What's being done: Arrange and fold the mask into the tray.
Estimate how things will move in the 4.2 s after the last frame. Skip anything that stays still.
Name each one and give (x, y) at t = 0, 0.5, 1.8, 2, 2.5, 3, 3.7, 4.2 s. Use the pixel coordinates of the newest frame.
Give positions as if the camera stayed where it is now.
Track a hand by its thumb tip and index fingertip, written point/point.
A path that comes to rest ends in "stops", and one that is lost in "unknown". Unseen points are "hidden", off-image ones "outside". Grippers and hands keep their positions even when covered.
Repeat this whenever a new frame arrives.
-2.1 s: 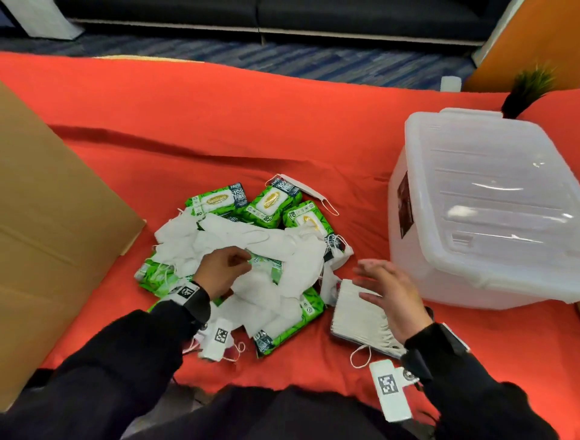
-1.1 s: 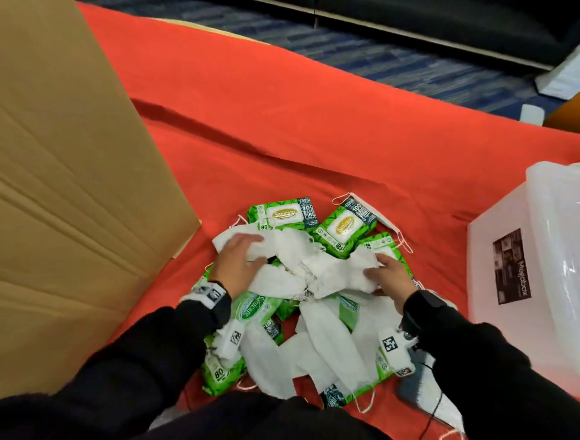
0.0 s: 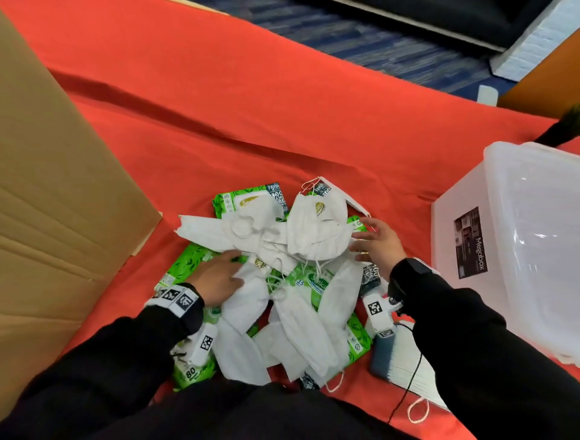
white folded KN95 mask: (249, 286) (264, 261) (314, 298) (312, 304) (306, 306) (353, 341) (402, 378) (398, 366)
left hand: (242, 282)/(242, 276) (254, 248)/(253, 239) (295, 316)/(323, 314) (299, 315)/(319, 275) (297, 307)/(307, 250) (344, 318)/(343, 306) (390, 356)/(392, 358) (379, 351)/(373, 350)
right hand: (354, 246)/(358, 225) (321, 256)/(338, 260) (325, 257)/(308, 261) (318, 297)/(310, 273) (333, 315)/(331, 314) (400, 319)/(409, 328) (463, 363)/(465, 362) (442, 362)/(442, 344)

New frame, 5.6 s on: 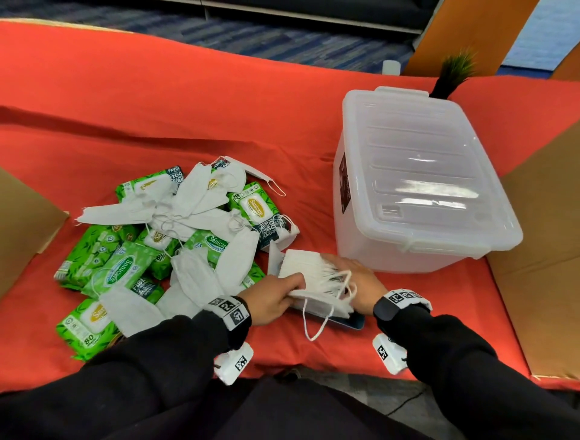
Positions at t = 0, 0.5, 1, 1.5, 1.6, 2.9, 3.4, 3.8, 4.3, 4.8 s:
stack of white folded masks: (313, 277) (312, 283) (316, 283) (309, 283) (309, 284) (322, 288) (322, 289) (323, 290) (323, 288) (306, 274)
left hand: (294, 300)/(298, 293) (294, 295)/(291, 296) (290, 301)/(290, 297) (282, 293)/(271, 286) (281, 294)/(273, 288) (332, 317)/(327, 253) (306, 311)/(317, 259) (305, 309)/(326, 259) (325, 319)/(318, 257) (182, 272)/(188, 263)
right hand: (325, 292)/(323, 257) (343, 302)/(327, 262) (344, 292)/(349, 278) (323, 273)/(316, 280) (326, 271)/(316, 278) (347, 267)/(324, 269) (351, 264)/(324, 270) (349, 264)/(323, 270) (349, 262)/(330, 270) (305, 245)/(299, 243)

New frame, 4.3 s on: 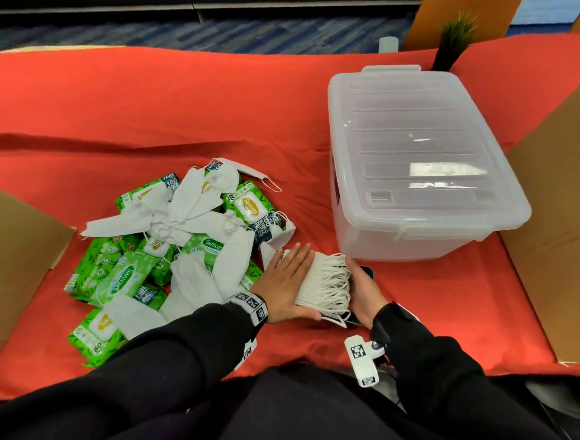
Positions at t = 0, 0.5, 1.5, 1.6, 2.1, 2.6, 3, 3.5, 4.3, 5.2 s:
stack of white folded masks: (319, 283) (288, 273) stops
white fish-shaped face mask: (134, 317) (134, 317) (63, 221) (44, 206) (47, 199) (67, 189) (52, 207) (53, 239) (49, 248) (110, 239)
white fish-shaped face mask: (195, 281) (195, 281) (207, 215) (202, 218) (150, 223) (161, 203) (155, 226) (148, 256) (150, 266) (186, 253)
left hand: (322, 315)/(312, 252) (177, 277)/(183, 268) (128, 241)/(129, 227) (127, 234)/(128, 219) (126, 222)/(140, 202) (162, 236)/(154, 212) (160, 238)/(148, 209) (146, 263)/(146, 271) (100, 290)/(120, 283) (169, 280)/(166, 275)
right hand: (344, 255)/(327, 264) (293, 242)/(288, 240) (231, 223)/(233, 218) (221, 224)/(231, 223) (188, 238)/(184, 235) (180, 242)/(189, 219) (172, 232)/(175, 218) (202, 220)/(200, 221) (231, 225)/(233, 233) (253, 201)/(234, 209)

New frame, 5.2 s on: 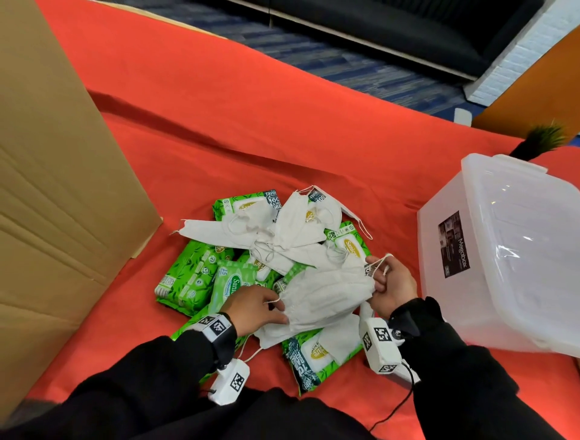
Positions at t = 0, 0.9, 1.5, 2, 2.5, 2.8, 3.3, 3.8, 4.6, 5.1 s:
white fish-shaped face mask: (326, 295) (273, 276) (225, 297) (234, 297) (240, 294) stops
white fish-shaped face mask: (328, 301) (269, 287) (227, 307) hidden hidden hidden hidden hidden hidden hidden
white fish-shaped face mask: (276, 333) (276, 333) (276, 333) (283, 321) (341, 260) (297, 262) (263, 252) (277, 264) (224, 251) (242, 272)
left hand: (290, 319)/(282, 311) (211, 242)/(197, 249) (170, 283)/(169, 277) (229, 333)/(245, 295) (243, 329)/(252, 289) (277, 253)/(268, 222) (175, 227)/(182, 232) (273, 296)/(263, 292) (183, 237)/(184, 234) (155, 255)/(152, 252)
right hand: (384, 257)/(368, 262) (341, 289)/(352, 294) (292, 299)/(293, 305) (308, 309)/(302, 285) (366, 264)/(367, 257) (322, 270)/(323, 264) (314, 266)/(324, 274) (290, 248)/(299, 250) (306, 270)/(303, 272) (308, 280)/(308, 281)

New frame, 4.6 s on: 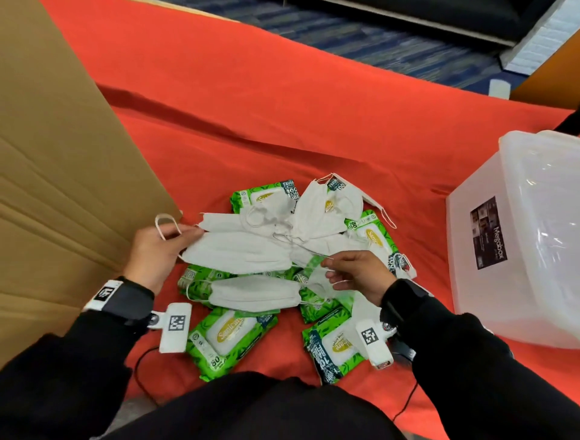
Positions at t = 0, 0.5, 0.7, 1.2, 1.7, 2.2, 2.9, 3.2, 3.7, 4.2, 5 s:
white fish-shaped face mask: (237, 252) (258, 273) (257, 290) (255, 292) (265, 288) stops
white fish-shaped face mask: (231, 223) (231, 223) (231, 223) (231, 223) (244, 227) (239, 213) (279, 238) (275, 236) (274, 221) (288, 245) (296, 254)
white fish-shaped face mask: hidden hidden hidden (306, 253) (300, 243) (309, 217) (325, 249) (325, 253) (333, 246) (304, 252) (297, 258)
left hand: (201, 232)/(201, 229) (175, 250)/(172, 247) (186, 269)/(181, 263) (203, 280)/(198, 269) (242, 242)/(245, 225) (241, 225)/(238, 204) (260, 257)/(279, 243) (270, 249)/(273, 236) (281, 231)/(281, 220) (292, 257)/(275, 237) (224, 211)/(230, 208)
right hand: (326, 263)/(323, 266) (329, 273)/(329, 274) (325, 287)/(325, 288) (319, 275)/(321, 272) (297, 264)/(304, 241) (336, 231)/(335, 237) (330, 249)/(326, 248) (318, 270)/(319, 249) (328, 252)/(326, 250) (324, 270)/(316, 256) (324, 276)/(323, 270)

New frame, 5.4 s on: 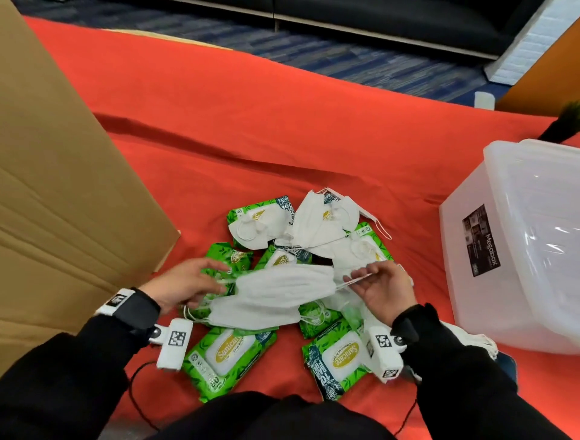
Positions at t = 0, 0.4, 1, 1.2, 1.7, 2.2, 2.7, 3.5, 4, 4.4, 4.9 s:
white fish-shaped face mask: (285, 285) (264, 279) (253, 309) (257, 309) (268, 306) (272, 303) stops
white fish-shaped face mask: (287, 289) (266, 283) (255, 312) (259, 312) (270, 309) hidden hidden hidden hidden hidden hidden
white fish-shaped face mask: (308, 218) (308, 218) (308, 218) (308, 218) (308, 218) (308, 202) (302, 200) (257, 232) (296, 249) (256, 237) (247, 241)
white fish-shaped face mask: hidden hidden (327, 235) (327, 235) (327, 235) (330, 232) (341, 218) (323, 233) (309, 252) (262, 246) (256, 250)
left hand: (226, 293)/(229, 276) (187, 237)/(180, 247) (196, 299)/(188, 296) (239, 327)/(240, 285) (251, 335)/(258, 302) (313, 229)/(314, 219) (296, 226)/(292, 200) (265, 252)/(261, 233) (303, 259)/(294, 244) (262, 242)/(259, 232) (251, 248)/(243, 233)
right hand: (369, 264)/(374, 270) (330, 307)/(329, 298) (316, 303)/(317, 297) (289, 308)/(293, 280) (281, 325)/(283, 284) (326, 242)/(329, 223) (332, 235)/(335, 243) (327, 245)/(326, 237) (309, 266)/(306, 251) (340, 276)/(342, 271) (342, 258)/(346, 266)

